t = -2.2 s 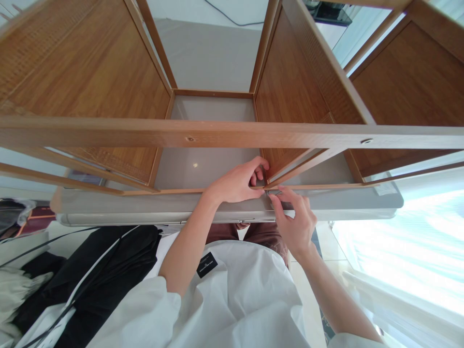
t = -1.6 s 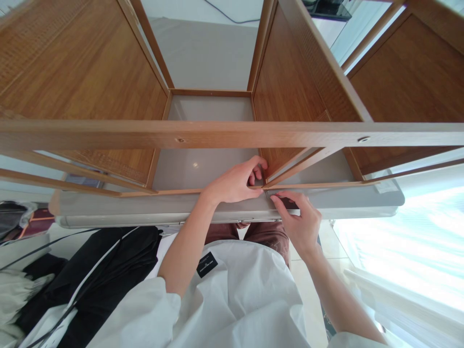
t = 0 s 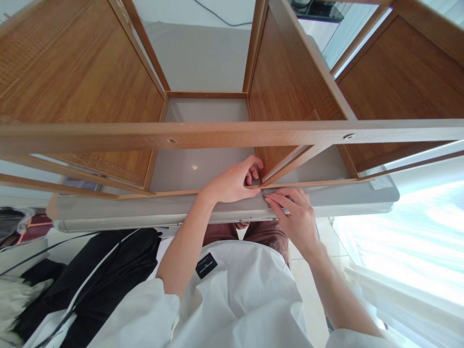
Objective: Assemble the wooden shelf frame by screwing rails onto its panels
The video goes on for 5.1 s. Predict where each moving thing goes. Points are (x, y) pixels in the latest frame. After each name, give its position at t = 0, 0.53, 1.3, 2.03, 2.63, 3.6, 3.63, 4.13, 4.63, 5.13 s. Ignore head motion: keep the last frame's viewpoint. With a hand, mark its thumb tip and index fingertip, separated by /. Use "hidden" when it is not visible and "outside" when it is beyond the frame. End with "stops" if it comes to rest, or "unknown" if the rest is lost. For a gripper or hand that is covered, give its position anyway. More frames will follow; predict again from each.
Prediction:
left hand: (259, 191)/(263, 173) (258, 190)/(262, 173) (258, 191)/(262, 172) (258, 190)/(262, 172) (260, 192)/(259, 173) (256, 204)/(260, 203) stops

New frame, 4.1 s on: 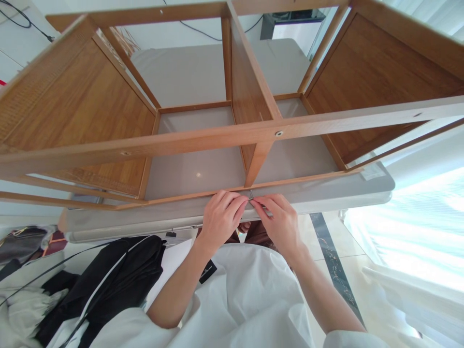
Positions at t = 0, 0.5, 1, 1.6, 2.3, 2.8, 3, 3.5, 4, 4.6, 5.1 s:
small metal hex key: (250, 198) (251, 197) (251, 198) (250, 197) (256, 196) (263, 193) (264, 195) (260, 196) (251, 195) (255, 204) (253, 198)
left hand: (243, 205)/(248, 202) (242, 203)/(247, 201) (242, 203)/(247, 201) (242, 202)/(244, 197) (251, 198)/(250, 194) (257, 199)/(259, 196) (257, 200)/(259, 197) (252, 204)/(254, 199) (248, 204)/(250, 194) (251, 211)/(251, 203) (248, 210)/(251, 206)
right hand: (257, 203)/(253, 201) (256, 201)/(253, 198) (256, 201)/(253, 198) (255, 200)/(253, 197) (263, 201)/(257, 195) (270, 196)/(264, 195) (274, 196)/(269, 194) (274, 200)/(268, 197) (259, 198)/(253, 197) (259, 209)/(257, 210) (254, 200)/(253, 203)

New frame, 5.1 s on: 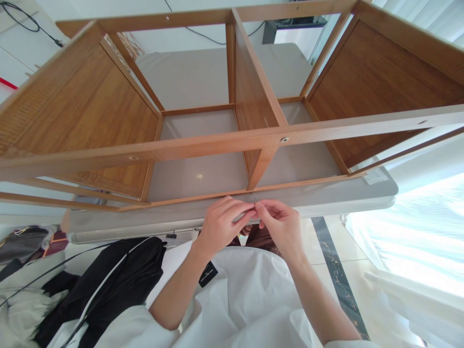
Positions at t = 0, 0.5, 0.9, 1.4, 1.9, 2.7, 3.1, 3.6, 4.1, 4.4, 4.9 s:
small metal hex key: (255, 201) (253, 200) (252, 200) (252, 199) (251, 197) (256, 197) (270, 194) (266, 197) (259, 199) stops
left hand: (250, 214)/(254, 210) (244, 206)/(247, 204) (243, 206)/(246, 204) (243, 205)/(246, 203) (243, 204)/(246, 201) (252, 201)/(253, 193) (258, 201)/(266, 201) (260, 202)/(264, 201) (250, 206)/(251, 203) (254, 204)/(257, 200) (252, 204)/(258, 202)
right hand: (256, 204)/(256, 207) (259, 208)/(254, 205) (259, 207)/(252, 203) (264, 209)/(252, 201) (263, 209)/(251, 200) (260, 204)/(254, 201) (280, 201)/(274, 194) (273, 202)/(265, 199) stops

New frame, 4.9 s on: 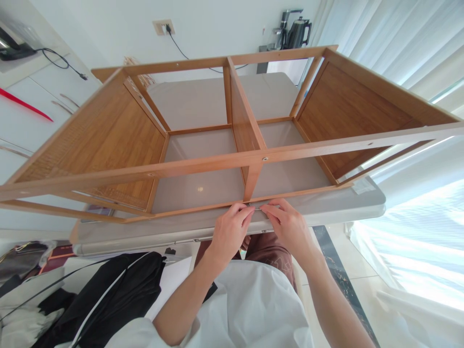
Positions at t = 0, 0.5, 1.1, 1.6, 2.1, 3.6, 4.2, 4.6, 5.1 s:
small metal hex key: (257, 208) (253, 207) (251, 208) (257, 214) (250, 212) (248, 208) (246, 207) (245, 207) (256, 205)
left hand: (249, 214)/(254, 212) (248, 215)/(253, 212) (238, 206)/(240, 201) (246, 223)/(249, 217) (245, 223)/(247, 218) (239, 217)/(244, 215) (239, 215)/(244, 214) (240, 212)/(240, 206) (250, 210)/(254, 206)
right hand: (269, 211)/(261, 211) (262, 212)/(255, 211) (262, 213)/(253, 212) (259, 220)/(257, 218) (252, 216)/(252, 217) (254, 214)/(247, 212) (254, 212)/(246, 210) (253, 213)/(247, 209) (259, 214)/(256, 199)

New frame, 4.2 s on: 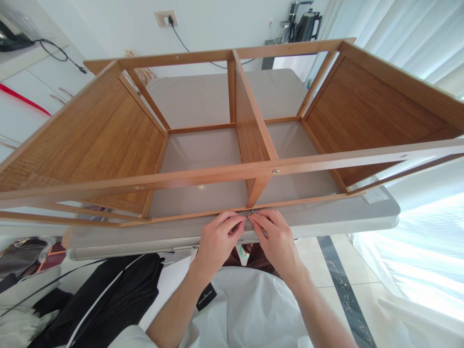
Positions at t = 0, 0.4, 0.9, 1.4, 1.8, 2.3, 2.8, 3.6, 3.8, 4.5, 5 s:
small metal hex key: (249, 216) (247, 216) (259, 214) (256, 216) (256, 217) (256, 215) (253, 215) (258, 224) (258, 222) (249, 219) (248, 219)
left hand: (241, 224)/(246, 222) (242, 221)/(242, 214) (252, 220)/(257, 215) (244, 218)/(242, 209) (246, 211)/(246, 191) (246, 212)/(245, 194) (245, 211)/(246, 195) (244, 220)/(242, 197) (249, 241)/(250, 229) (238, 226)/(244, 225) (237, 225)/(242, 222)
right hand: (257, 221)/(249, 218) (255, 222)/(249, 217) (262, 224)/(259, 208) (269, 219)/(263, 217) (270, 220)/(263, 217) (267, 221)/(261, 217) (261, 220)/(256, 216) (264, 229)/(260, 227) (261, 231)/(260, 229) (256, 226)/(249, 222) (257, 223)/(248, 220)

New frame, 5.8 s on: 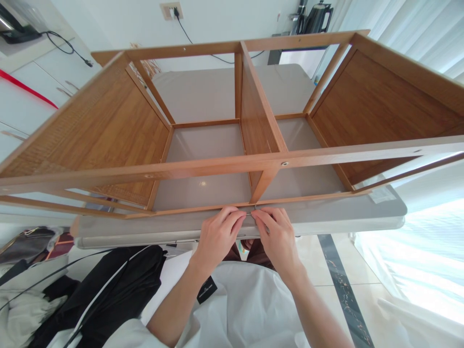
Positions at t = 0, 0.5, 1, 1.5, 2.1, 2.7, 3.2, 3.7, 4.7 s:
small metal hex key: (252, 212) (254, 211) (252, 211) (252, 212) (263, 206) (261, 211) (259, 211) stops
left hand: (241, 218)/(245, 215) (247, 210)/(246, 194) (245, 206)/(243, 199) (245, 214)/(246, 212) (258, 213)/(264, 206) (244, 217)/(247, 213) (246, 219)/(249, 214) (247, 222)/(250, 218) (242, 221)/(249, 222)
right hand: (260, 217)/(252, 213) (260, 216)/(251, 213) (261, 217)/(252, 213) (261, 215)/(254, 214) (266, 214)/(264, 206) (275, 216)/(271, 211) (267, 216)/(263, 209) (265, 218)/(258, 216) (260, 223)/(252, 216)

